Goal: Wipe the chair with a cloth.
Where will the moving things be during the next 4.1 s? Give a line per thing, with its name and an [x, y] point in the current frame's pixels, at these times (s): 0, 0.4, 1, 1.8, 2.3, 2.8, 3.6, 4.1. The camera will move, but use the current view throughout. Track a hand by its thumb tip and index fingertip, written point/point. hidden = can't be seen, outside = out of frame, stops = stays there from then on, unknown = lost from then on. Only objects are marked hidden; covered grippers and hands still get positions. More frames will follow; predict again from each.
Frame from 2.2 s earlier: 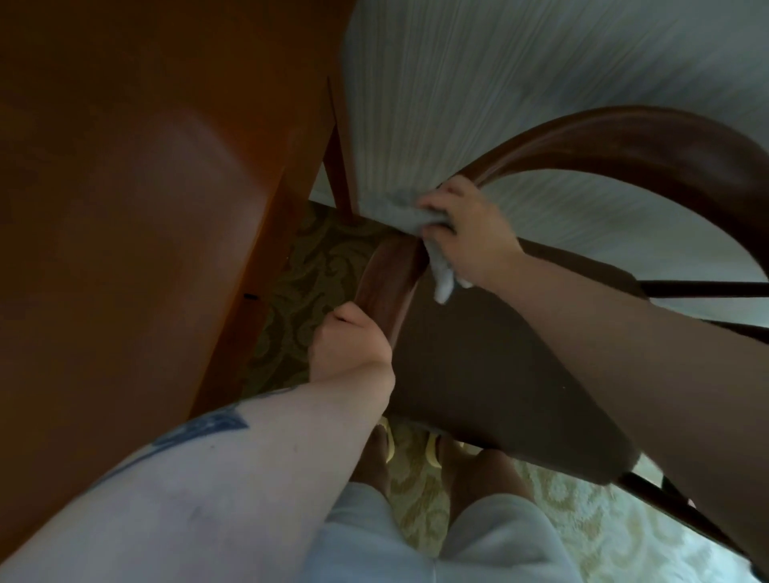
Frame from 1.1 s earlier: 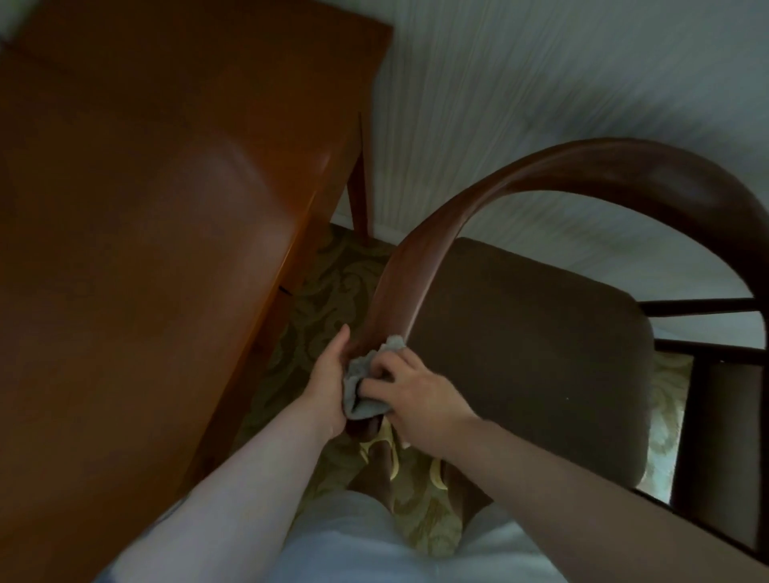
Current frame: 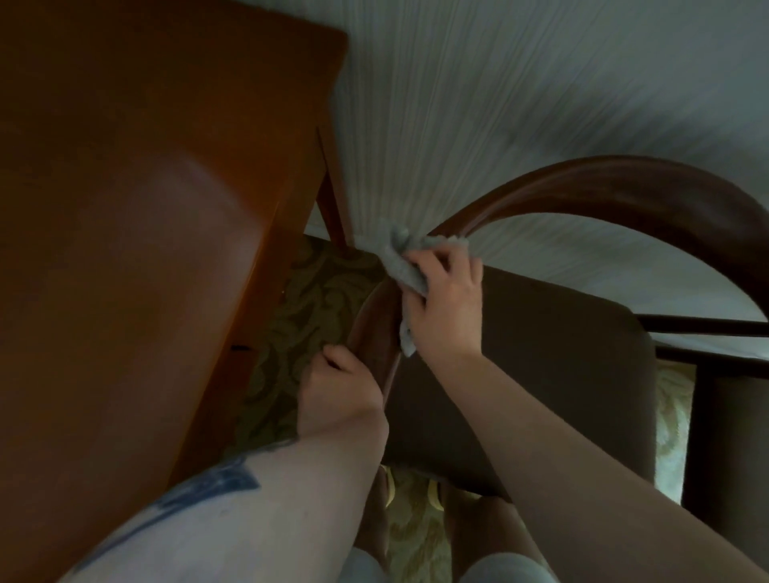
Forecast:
gray cleaning cloth: [411, 262] [414, 254] [379, 292] [376, 319] [402, 269] [415, 255] [464, 209] [453, 220]
left hand: [320, 343]/[339, 361] [325, 344]/[342, 364] [323, 350]/[331, 359] [324, 348]/[332, 356] [320, 347]/[339, 367] [322, 349]/[340, 368] [386, 253]/[394, 282] [376, 263]/[383, 274]
right hand: [409, 283]/[407, 255] [417, 297]/[398, 252] [377, 331]/[348, 295] [377, 366]/[349, 326] [408, 304]/[384, 263] [402, 294]/[396, 253] [437, 231]/[445, 205] [383, 238]/[392, 244]

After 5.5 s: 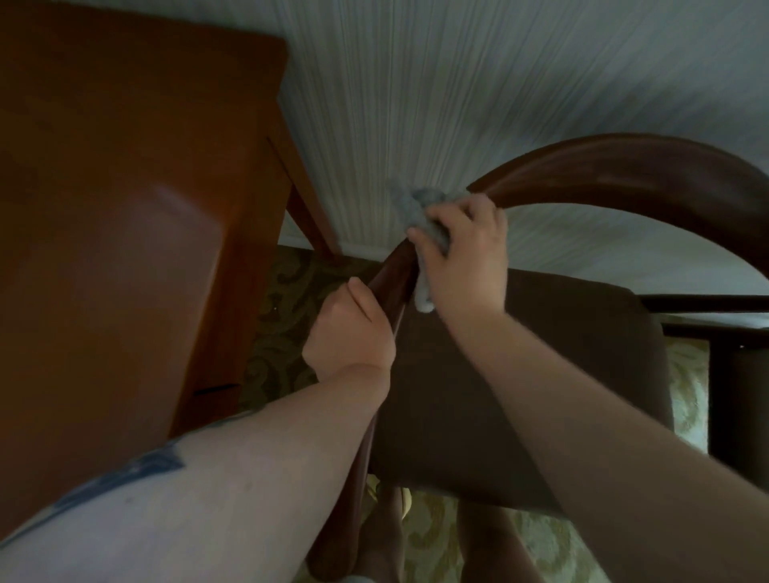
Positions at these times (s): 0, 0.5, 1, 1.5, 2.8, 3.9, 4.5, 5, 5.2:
gray cleaning cloth: [428, 224] [419, 232] [402, 243] [344, 382] [411, 259] [454, 215] [540, 147] [687, 135] [575, 149]
left hand: [345, 277]/[360, 309] [342, 277]/[356, 297] [345, 275]/[363, 304] [321, 419]/[331, 416] [367, 326]/[343, 286] [398, 264]/[385, 269] [451, 195]/[434, 210] [454, 184]/[442, 223] [456, 181]/[445, 224]
right hand: [416, 230]/[428, 214] [390, 247]/[393, 232] [402, 273]/[387, 243] [348, 419]/[327, 384] [419, 289]/[393, 248] [390, 218]/[401, 213] [519, 140]/[527, 132] [641, 135]/[661, 123] [549, 192]/[562, 136]

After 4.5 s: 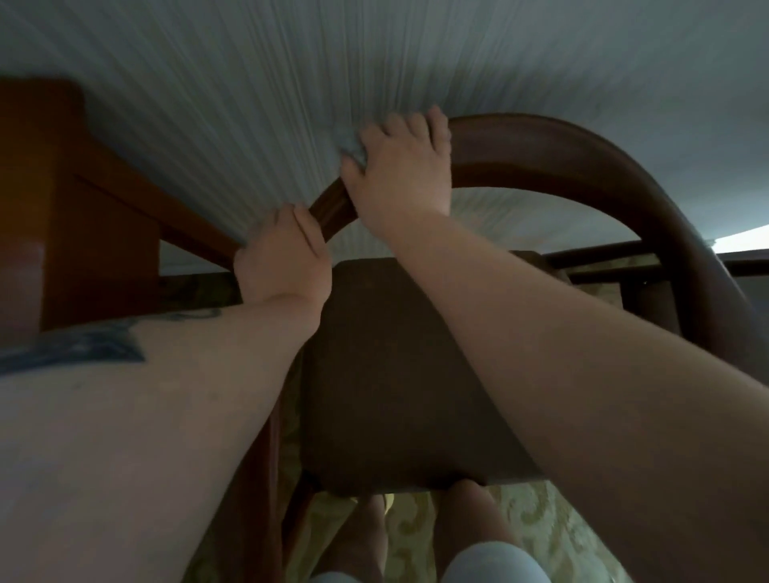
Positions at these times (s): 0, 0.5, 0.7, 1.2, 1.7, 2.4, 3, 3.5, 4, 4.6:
gray cleaning cloth: [380, 147] [512, 110] [413, 142] [484, 155] [397, 146] [434, 132] [488, 124] [570, 144] [638, 180] [696, 241]
left hand: [298, 215]/[296, 229] [292, 205]/[300, 244] [293, 202]/[301, 245] [292, 206]/[301, 245] [297, 215]/[298, 242] [284, 207]/[298, 246] [289, 202]/[301, 247] [425, 122]/[421, 123] [474, 109]/[464, 122] [514, 116]/[500, 124]
right hand: [351, 145]/[367, 132] [467, 119]/[490, 100] [402, 189]/[395, 132] [458, 163]/[481, 156] [302, 153]/[323, 165] [353, 121]/[375, 147] [419, 91]/[429, 120] [525, 80]/[513, 112] [614, 112]/[586, 135] [661, 172]/[651, 176]

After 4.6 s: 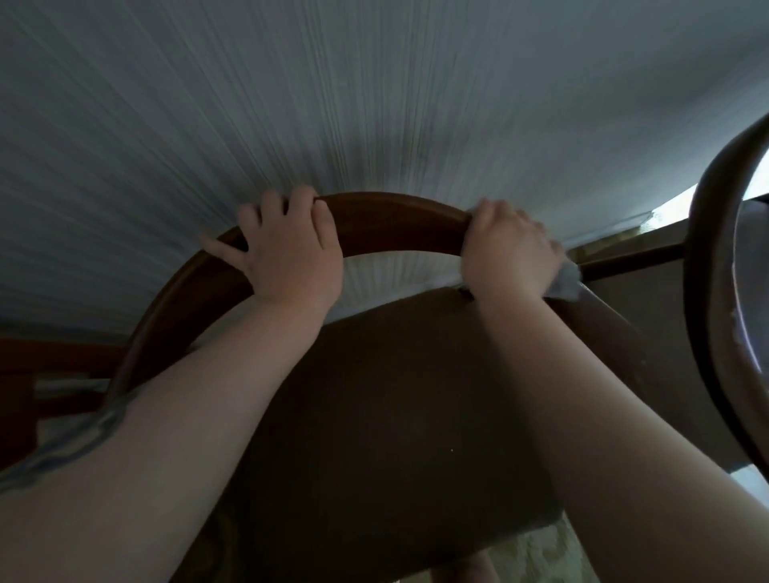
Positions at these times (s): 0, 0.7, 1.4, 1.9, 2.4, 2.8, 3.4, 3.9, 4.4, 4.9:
gray cleaning cloth: [543, 267] [596, 306] [618, 329] [668, 432] [725, 551] [722, 573] [698, 486] [658, 405] [663, 404] [665, 416]
left hand: [308, 201]/[312, 205] [507, 239]/[489, 233] [535, 264]/[535, 234] [631, 382]/[635, 333] [643, 388]/[645, 339] [640, 390]/[644, 339] [645, 380]/[638, 337] [616, 358]/[601, 307] [612, 343]/[588, 291] [607, 354]/[587, 299]
right hand: [484, 210]/[486, 211] [568, 292]/[586, 271] [564, 332]/[617, 293] [591, 430]/[661, 399] [646, 553]/[706, 508] outside/[703, 552] [643, 511]/[692, 454] [599, 428]/[645, 369] [608, 440]/[644, 376] [613, 463]/[635, 396]

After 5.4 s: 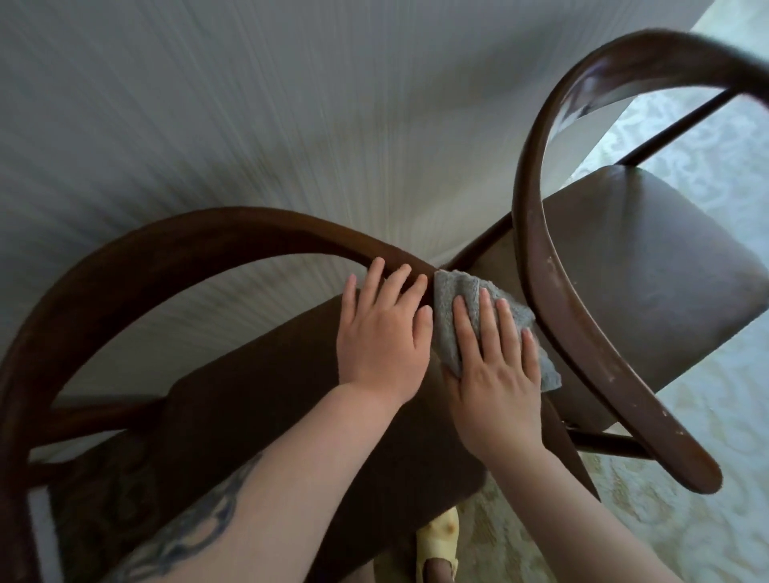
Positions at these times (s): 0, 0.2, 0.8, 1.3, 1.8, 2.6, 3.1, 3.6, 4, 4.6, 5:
gray cleaning cloth: [485, 325] [475, 318] [411, 268] [388, 258] [334, 228] [167, 225] [63, 314] outside [65, 562] [311, 534] [335, 482]
left hand: [427, 301]/[424, 267] [332, 240]/[335, 214] [319, 214]/[327, 221] [266, 205]/[271, 214] [208, 213]/[218, 209] [43, 279]/[85, 299] outside outside outside outside/[198, 548] [280, 521]/[261, 489]
right hand: [450, 368]/[468, 306] [436, 343]/[460, 289] [362, 247]/[389, 229] [338, 235]/[363, 221] [292, 207]/[307, 216] [86, 228]/[146, 234] [65, 353]/[57, 330] outside [69, 564]/[55, 552] [313, 557]/[308, 533] [349, 524]/[325, 497]

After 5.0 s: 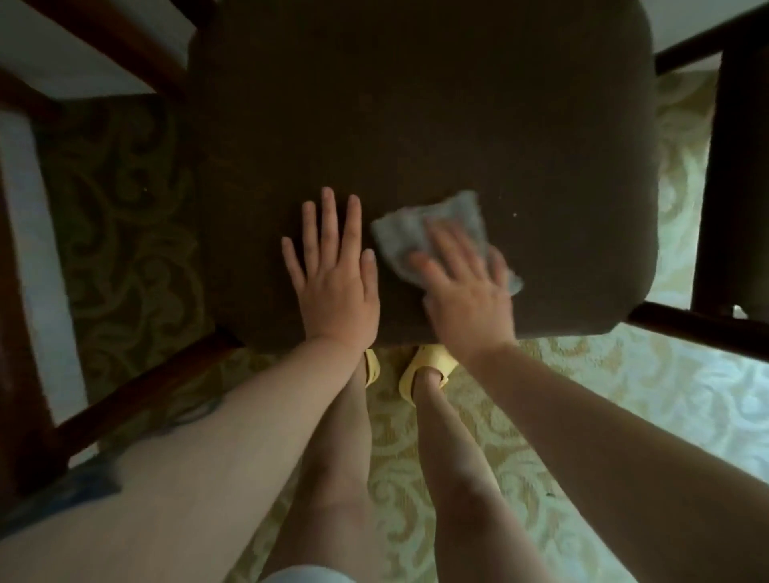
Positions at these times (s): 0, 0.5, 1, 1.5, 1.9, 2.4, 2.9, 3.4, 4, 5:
gray cleaning cloth: [437, 240] [642, 231] [486, 164] [614, 244] [619, 301] [448, 273] [331, 283] [265, 248] [301, 80] [279, 77]
left hand: [362, 248]/[346, 198] [430, 232]/[418, 177] [369, 217]/[357, 155] [380, 237]/[365, 182] [381, 268]/[372, 210] [337, 243]/[321, 188] [270, 294]/[233, 238] [208, 269]/[165, 255] [179, 266]/[166, 268] [257, 168]/[215, 152]
right hand: [434, 294]/[419, 251] [602, 258]/[645, 208] [473, 228]/[460, 167] [566, 282]/[603, 231] [572, 343]/[618, 301] [432, 330]/[416, 270] [356, 342]/[304, 313] [299, 302]/[250, 285] [285, 137]/[272, 79] [370, 170]/[331, 123]

